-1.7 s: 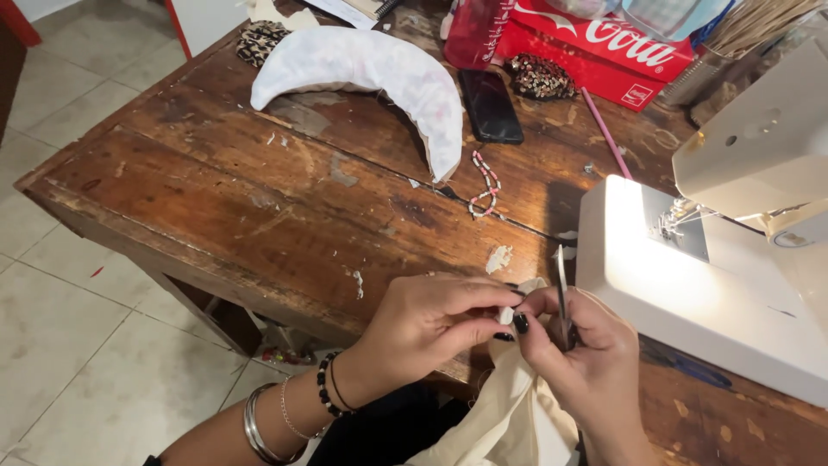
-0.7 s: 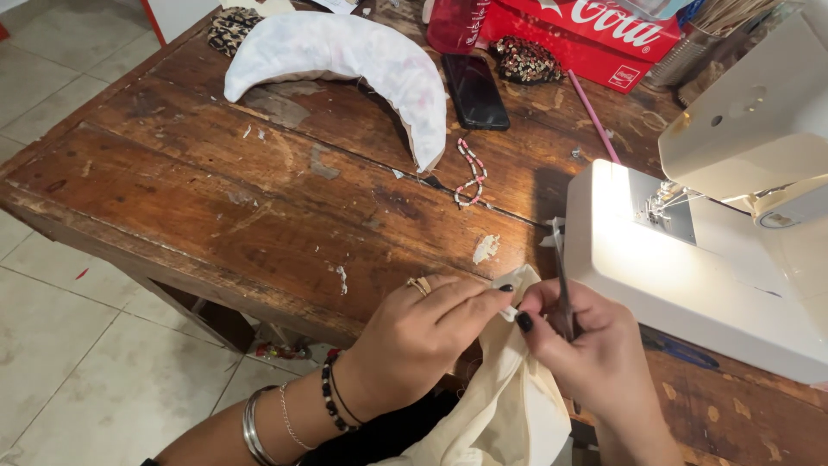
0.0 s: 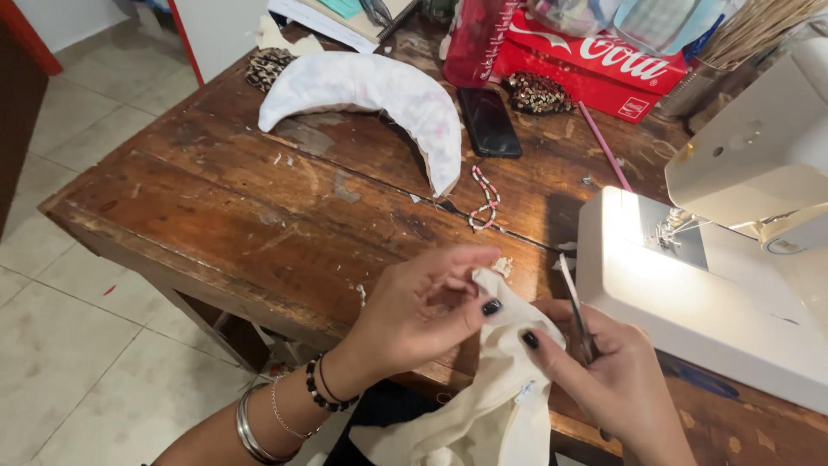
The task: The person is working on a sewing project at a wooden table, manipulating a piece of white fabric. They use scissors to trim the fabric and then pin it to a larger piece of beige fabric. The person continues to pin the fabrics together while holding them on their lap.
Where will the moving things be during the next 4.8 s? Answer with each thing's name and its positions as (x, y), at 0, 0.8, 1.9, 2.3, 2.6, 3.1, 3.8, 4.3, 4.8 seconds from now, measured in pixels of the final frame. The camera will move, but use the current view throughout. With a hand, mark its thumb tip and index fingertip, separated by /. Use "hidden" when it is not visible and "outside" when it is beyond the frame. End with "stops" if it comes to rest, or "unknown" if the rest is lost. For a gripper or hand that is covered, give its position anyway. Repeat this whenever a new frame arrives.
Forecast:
cream crescent fabric cover with zipper: (498, 395) (435, 296) (412, 282) (436, 268) (450, 278) (438, 300) (463, 343) (448, 333) (439, 314)
metal scissors: (581, 326) (551, 293) (462, 262) (463, 291) (482, 311) (447, 255) (516, 293) (505, 355) (461, 343)
left hand: (487, 309)/(497, 258) (452, 106)/(447, 110) (281, 322)/(295, 314) (349, 326)/(349, 324) (358, 348)/(354, 348) (349, 323)/(354, 321) (395, 315)/(400, 329) (321, 262)/(317, 239) (381, 274)/(370, 219)
right hand: (534, 341)/(527, 320) (489, 344)/(496, 227) (447, 296)/(442, 293) (439, 353)/(442, 323) (470, 340)/(467, 349) (433, 270)/(460, 270) (513, 307)/(518, 309) (542, 369)/(514, 341) (462, 353)/(446, 317)

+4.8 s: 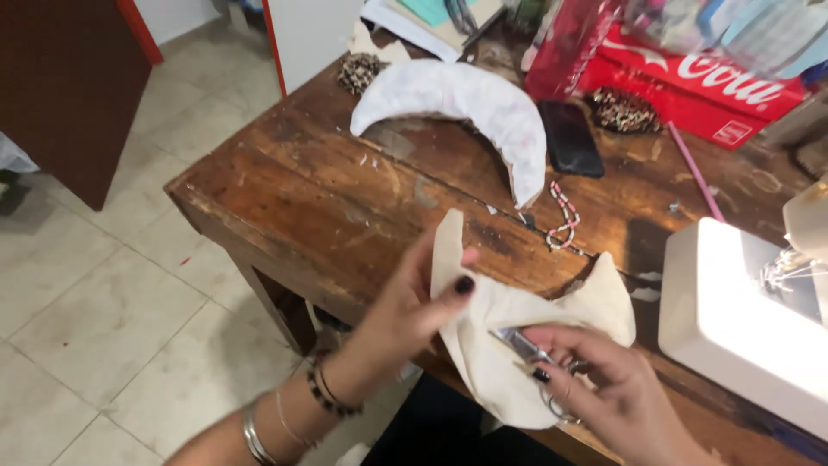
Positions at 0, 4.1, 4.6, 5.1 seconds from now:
cream crescent fabric cover with zipper: (517, 330) (584, 392) (586, 395) (586, 402)
left hand: (468, 284)/(457, 229) (522, 335)/(500, 370) (530, 325)/(551, 325) (528, 334)/(496, 368)

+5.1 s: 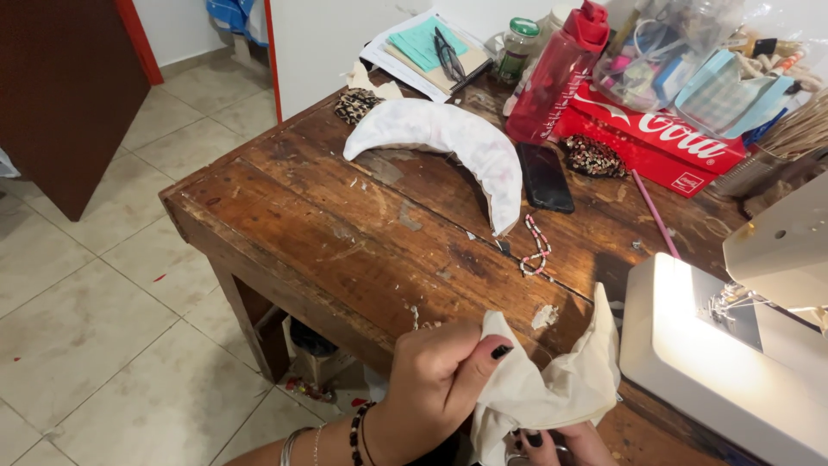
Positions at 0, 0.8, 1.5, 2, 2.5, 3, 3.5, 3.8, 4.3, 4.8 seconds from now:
cream crescent fabric cover with zipper: (543, 399) (549, 393) (543, 398) (548, 400) (543, 396) (423, 336) (412, 312) (404, 327) (437, 334) (439, 322)
metal scissors: (517, 447) (520, 439) (510, 438) (507, 440) (514, 434) (601, 381) (550, 276) (565, 278) stops
left hand: (495, 341)/(465, 375) (507, 350)/(527, 326) (496, 338)/(471, 370) (489, 336)/(467, 371) (489, 330)/(460, 359) (330, 210)/(315, 251) (332, 188)/(326, 206) (346, 193)/(338, 208) (425, 346)/(450, 295) (413, 329)/(428, 277)
right hand: (473, 441)/(444, 366) (532, 424)/(530, 415) (522, 424)/(518, 416) (519, 421)/(514, 414) (525, 422)/(520, 405) (647, 417)/(620, 400) (580, 299)/(552, 269) (440, 385)/(428, 301) (507, 315)/(510, 295) (471, 330)/(451, 297)

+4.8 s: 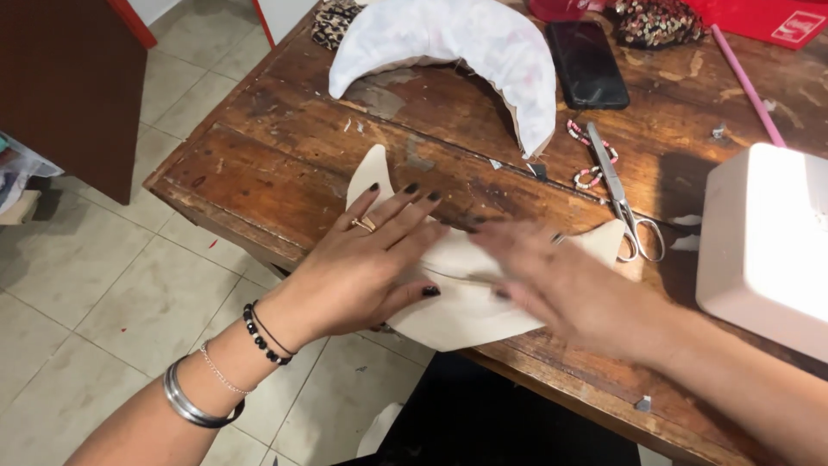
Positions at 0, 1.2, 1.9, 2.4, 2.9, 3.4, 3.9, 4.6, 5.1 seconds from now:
cream crescent fabric cover with zipper: (459, 278) (472, 249) (451, 243) (447, 248) (436, 260) (416, 257) (420, 248) (408, 256) (408, 254)
left hand: (432, 288)/(441, 226) (392, 263)/(414, 257) (467, 281)/(462, 283) (475, 280)/(446, 299) (459, 274)/(461, 267) (465, 291)/(494, 280) (472, 326)/(476, 298) (440, 295)/(454, 313) (453, 311)/(469, 249)
right hand: (496, 287)/(469, 248) (586, 300)/(581, 289) (543, 296)/(539, 291) (486, 313)/(491, 300) (492, 284)/(497, 287) (528, 321)/(516, 303) (528, 374)/(513, 297) (565, 273)/(547, 238) (525, 266)/(537, 202)

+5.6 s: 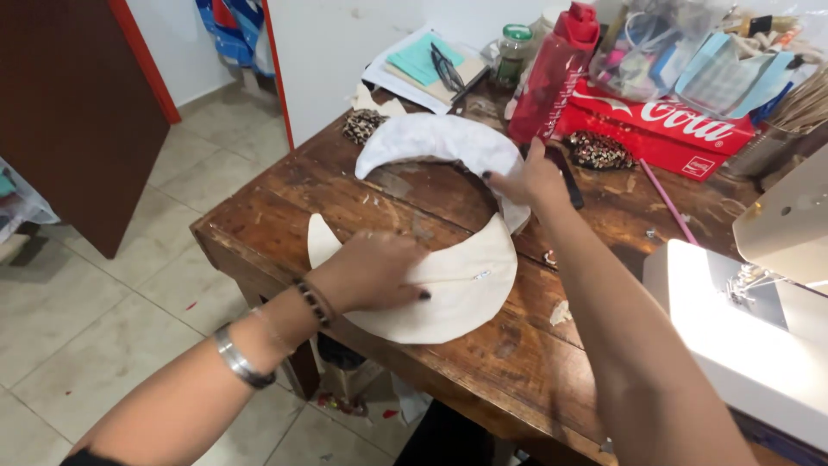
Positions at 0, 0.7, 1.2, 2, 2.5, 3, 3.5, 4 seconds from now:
cream crescent fabric cover with zipper: (427, 287) (453, 290) (453, 290) (452, 289) (461, 305) (545, 287) outside outside
beige and white padded crescent insert: (459, 142) (415, 209) (316, 308) (298, 404) (371, 404) (452, 434) outside outside
left hand: (420, 297)/(424, 262) (250, 181)/(375, 153) (235, 228)/(224, 255) (282, 269)/(298, 226) (354, 277)/(358, 250) (436, 375)/(426, 266) outside outside
right hand: (484, 179)/(536, 143) (554, 239)/(565, 226) (565, 288)/(554, 270) (443, 267)/(447, 262) (435, 267)/(436, 264) (504, 339)/(485, 322) outside outside

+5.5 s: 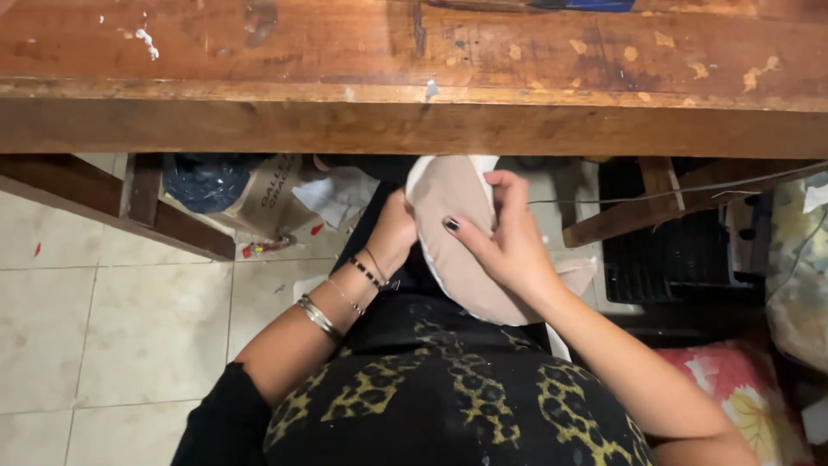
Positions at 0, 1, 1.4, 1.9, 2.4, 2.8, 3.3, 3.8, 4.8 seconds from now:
cream crescent fabric cover with zipper: (453, 166) (444, 184) (459, 194) (452, 196) (445, 195) (449, 194) (445, 191) (473, 183) (476, 199)
beige and white padded crescent insert: (466, 252) (459, 269) (461, 269) (464, 270) (478, 273) (487, 266) (476, 262) (490, 277) (490, 280)
left hand: (450, 204)/(438, 190) (409, 219)/(422, 203) (427, 213)/(430, 210) (414, 249)/(408, 252) (452, 264)/(433, 280) (455, 259)/(446, 274) (447, 285)/(435, 285) (449, 252)/(433, 249) (450, 268)/(431, 281)
right hand: (453, 223)/(488, 180) (472, 231)/(465, 218) (487, 246)/(475, 234) (487, 253)/(478, 235) (494, 250)/(489, 237) (477, 295)/(497, 237) (474, 272)/(488, 237) (492, 238)/(482, 239) (480, 281)/(491, 247)

